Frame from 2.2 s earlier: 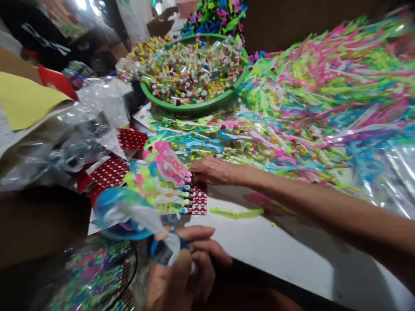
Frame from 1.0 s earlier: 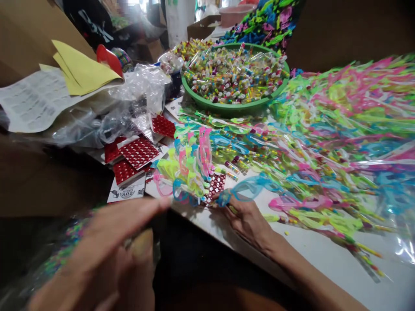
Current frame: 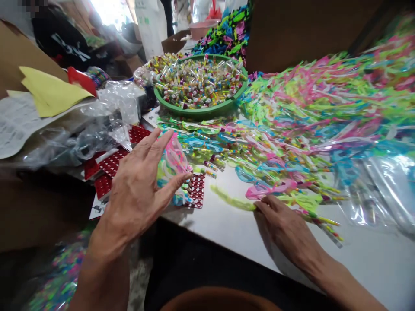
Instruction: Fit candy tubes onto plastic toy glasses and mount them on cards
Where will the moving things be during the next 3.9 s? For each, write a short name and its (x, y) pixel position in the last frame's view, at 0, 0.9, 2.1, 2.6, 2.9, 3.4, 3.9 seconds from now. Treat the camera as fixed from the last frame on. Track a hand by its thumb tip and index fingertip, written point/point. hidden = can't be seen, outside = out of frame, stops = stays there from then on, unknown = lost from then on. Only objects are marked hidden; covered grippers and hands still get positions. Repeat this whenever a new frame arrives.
yellow-green toy glasses with candy tube: (300, 201) (300, 201) (209, 161) (171, 185) (182, 188) hidden hidden
blue toy glasses with candy tube: hidden hidden hidden hidden (205, 136) (205, 136) (215, 141)
left hand: (187, 169)/(174, 131) (193, 162)/(178, 132) (181, 158)/(173, 127) (189, 165)/(180, 130) (174, 153)/(178, 119) (182, 154)/(178, 127) (185, 148)/(180, 123)
right hand: (269, 212)/(258, 213) (199, 197)/(196, 205) (207, 184)/(205, 190) (195, 188)/(202, 194) (195, 190)/(200, 197) (233, 152)/(226, 154) (213, 175)/(214, 181)

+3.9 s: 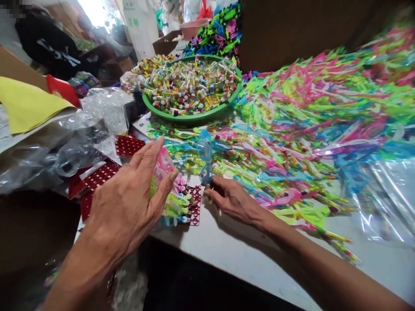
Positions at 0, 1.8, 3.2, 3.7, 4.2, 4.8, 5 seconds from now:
blue toy glasses with candy tube: (206, 157) (172, 210) hidden hidden hidden hidden hidden
pink toy glasses with candy tube: hidden hidden (224, 134) (224, 134) (223, 130) (195, 169) (196, 170)
left hand: (170, 169)/(165, 138) (177, 174)/(179, 153) (168, 168)/(173, 153) (155, 172)/(176, 153) (176, 180)/(167, 143) (170, 165)/(176, 142) (170, 162)/(176, 141)
right hand: (208, 191)/(209, 197) (190, 206)/(193, 210) (189, 200)/(195, 208) (216, 169)/(209, 171) (252, 141)/(247, 144) (193, 188)/(195, 197) (191, 190)/(191, 198)

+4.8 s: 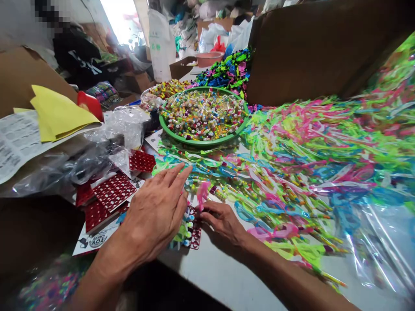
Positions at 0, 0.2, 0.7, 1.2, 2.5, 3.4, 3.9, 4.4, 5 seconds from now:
pink toy glasses with candy tube: (203, 194) (203, 195) (189, 211) (189, 211) hidden hidden hidden hidden hidden
yellow-green toy glasses with candy tube: hidden hidden hidden (214, 199) (203, 192) (188, 205) (185, 210) hidden hidden
left hand: (184, 191)/(190, 169) (185, 189)/(190, 168) (183, 189)/(192, 172) (182, 210)/(193, 192) (182, 208)/(195, 191) (184, 209)/(194, 190) (190, 208)/(199, 194) (188, 204)/(197, 198) (184, 197)/(191, 193)
right hand: (198, 211)/(199, 220) (196, 212)/(195, 220) (210, 206)/(203, 202) (233, 211)/(234, 219) (200, 218)/(197, 224) (197, 222)/(195, 228) (195, 223)/(193, 226) (199, 220)/(204, 226) (235, 226)/(234, 227)

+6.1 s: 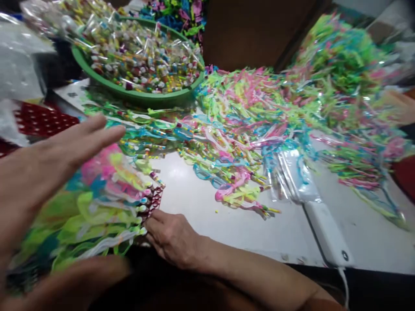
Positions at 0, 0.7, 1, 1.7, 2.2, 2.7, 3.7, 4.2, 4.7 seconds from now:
yellow-green toy glasses with candy tube: (104, 239) (121, 234) hidden hidden hidden hidden hidden hidden hidden
pink toy glasses with candy tube: (232, 187) (233, 172) (253, 169) (180, 204) (123, 231) hidden hidden hidden hidden
pink toy glasses with candy tube: hidden (227, 196) (227, 196) (227, 196) (227, 196) (211, 171) (138, 214) hidden hidden
yellow-green toy glasses with candy tube: hidden hidden hidden hidden hidden hidden (236, 182) (236, 182) (229, 166)
right hand: (146, 234)/(142, 237) (258, 175)/(253, 177) (243, 196)/(237, 196) (150, 226)/(158, 237) (256, 204)/(254, 204) (216, 200)/(216, 207) (160, 211)/(157, 224) (255, 183)/(249, 183) (233, 193)/(226, 190)

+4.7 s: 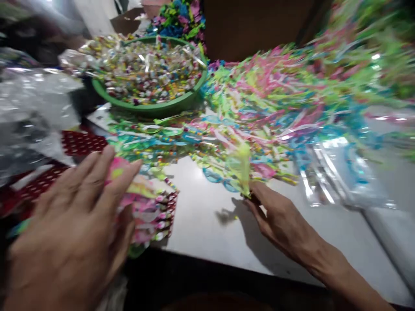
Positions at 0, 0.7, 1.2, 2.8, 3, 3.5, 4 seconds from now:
yellow-green toy glasses with candy tube: (243, 168) (146, 210) hidden hidden hidden hidden hidden
blue toy glasses with candy tube: (220, 179) (220, 179) (224, 182) (131, 199) hidden hidden hidden
left hand: (128, 208)/(134, 165) (132, 218)/(128, 161) (135, 197)/(136, 156) unknown
right hand: (248, 200)/(240, 196) (172, 213)/(173, 223) (248, 195)/(244, 187) (170, 211)/(169, 215) (210, 202)/(202, 197) (276, 176)/(276, 178) unknown

